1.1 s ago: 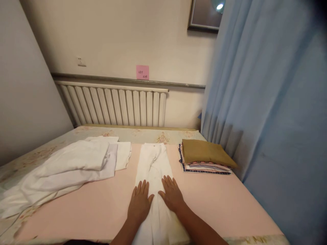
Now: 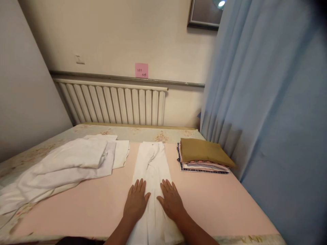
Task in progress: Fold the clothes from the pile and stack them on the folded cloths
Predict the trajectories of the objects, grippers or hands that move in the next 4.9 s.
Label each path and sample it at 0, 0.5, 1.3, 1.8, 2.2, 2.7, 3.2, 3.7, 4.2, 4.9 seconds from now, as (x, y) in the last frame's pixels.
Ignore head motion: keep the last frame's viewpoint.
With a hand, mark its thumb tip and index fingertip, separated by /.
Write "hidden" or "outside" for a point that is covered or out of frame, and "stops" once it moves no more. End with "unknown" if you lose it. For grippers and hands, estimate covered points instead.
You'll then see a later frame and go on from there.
white garment: (154, 185) (154, 185) (154, 185) (154, 185) (154, 185) (154, 185) (154, 185) (154, 185) (154, 185) (159, 204)
left hand: (148, 193)/(147, 182) (148, 193)/(146, 182) (149, 193)/(146, 182) (148, 193)/(146, 182) (148, 193)/(146, 182) (148, 195)/(146, 184) (135, 221)/(140, 206) (116, 235)/(134, 217) (126, 223)/(135, 210) outside/(138, 235)
right hand: (159, 196)/(160, 184) (159, 196)/(160, 184) (158, 196)/(160, 184) (159, 196)/(160, 184) (159, 197)/(160, 185) (165, 213)/(163, 197) (187, 222)/(179, 210) (187, 221)/(177, 207) (175, 207)/(169, 198) (186, 234)/(179, 222)

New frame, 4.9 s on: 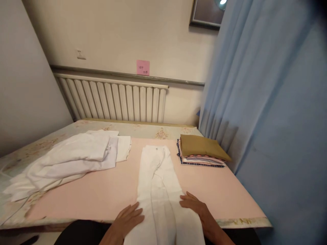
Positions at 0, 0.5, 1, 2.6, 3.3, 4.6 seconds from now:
white garment: (160, 194) (163, 201) (160, 194) stops
left hand: (133, 234)/(143, 218) (137, 244)/(146, 230) (142, 202)/(142, 208) (160, 204)/(163, 191) (161, 197)/(162, 185) (159, 215)/(163, 195)
right hand: (186, 215)/(179, 206) (188, 220)/(184, 222) unknown

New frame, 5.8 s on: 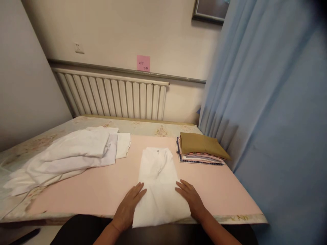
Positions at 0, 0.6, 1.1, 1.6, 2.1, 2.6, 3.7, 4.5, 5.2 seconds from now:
white garment: (159, 188) (160, 179) (159, 174) (160, 170) (156, 173) (156, 174) (153, 176) stops
left hand: (137, 201)/(146, 190) (141, 178)/(142, 180) (143, 172)/(143, 176) (144, 164)/(145, 169) (136, 177)/(139, 176) (151, 172)/(151, 164) (154, 173)/(153, 166) (147, 168)/(145, 161) (146, 157)/(144, 160)
right hand: (182, 199)/(176, 190) (180, 175)/(179, 179) unknown

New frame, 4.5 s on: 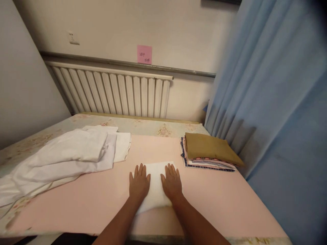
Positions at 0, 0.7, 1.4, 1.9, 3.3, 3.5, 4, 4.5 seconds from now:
left hand: (148, 174)/(146, 166) (147, 161)/(144, 164) (157, 167)/(160, 162) (159, 173)/(159, 166) (151, 179)/(149, 169) (151, 179)/(149, 170) (149, 182)/(147, 172) (146, 183)/(146, 173)
right hand: (163, 174)/(166, 166) (163, 174)/(165, 166) (163, 174)/(164, 166) (163, 174)/(164, 166) (159, 176)/(159, 168) (159, 176)/(160, 168) (163, 181)/(163, 172) (165, 186)/(166, 176)

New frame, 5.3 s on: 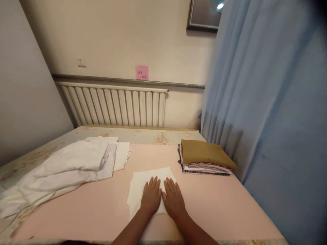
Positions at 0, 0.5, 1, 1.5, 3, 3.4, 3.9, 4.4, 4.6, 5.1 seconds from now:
left hand: (159, 189)/(160, 180) (156, 188)/(155, 179) (147, 192)/(146, 182) (142, 187)/(141, 178) (152, 197)/(155, 185) (154, 195)/(155, 185) stops
right hand: (163, 191)/(163, 182) (163, 192)/(164, 182) (164, 192)/(164, 182) (163, 192)/(163, 182) (154, 194)/(151, 185) (159, 192)/(156, 184) (160, 192)/(158, 183) stops

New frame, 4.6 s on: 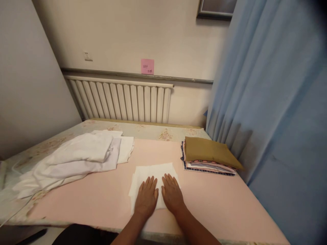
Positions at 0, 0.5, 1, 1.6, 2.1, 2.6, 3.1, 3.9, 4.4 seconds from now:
left hand: (156, 189)/(157, 179) (156, 189)/(157, 179) (156, 189)/(157, 180) (157, 185)/(158, 177) (158, 177)/(158, 169) (150, 176)/(149, 168) (145, 178)/(145, 170) stops
right hand: (163, 186)/(162, 178) (164, 186)/(162, 178) (164, 186)/(162, 178) (164, 186)/(162, 177) (164, 186)/(162, 176) (164, 185)/(163, 177) (167, 185)/(163, 178) (159, 174)/(159, 168) (166, 180)/(167, 172)

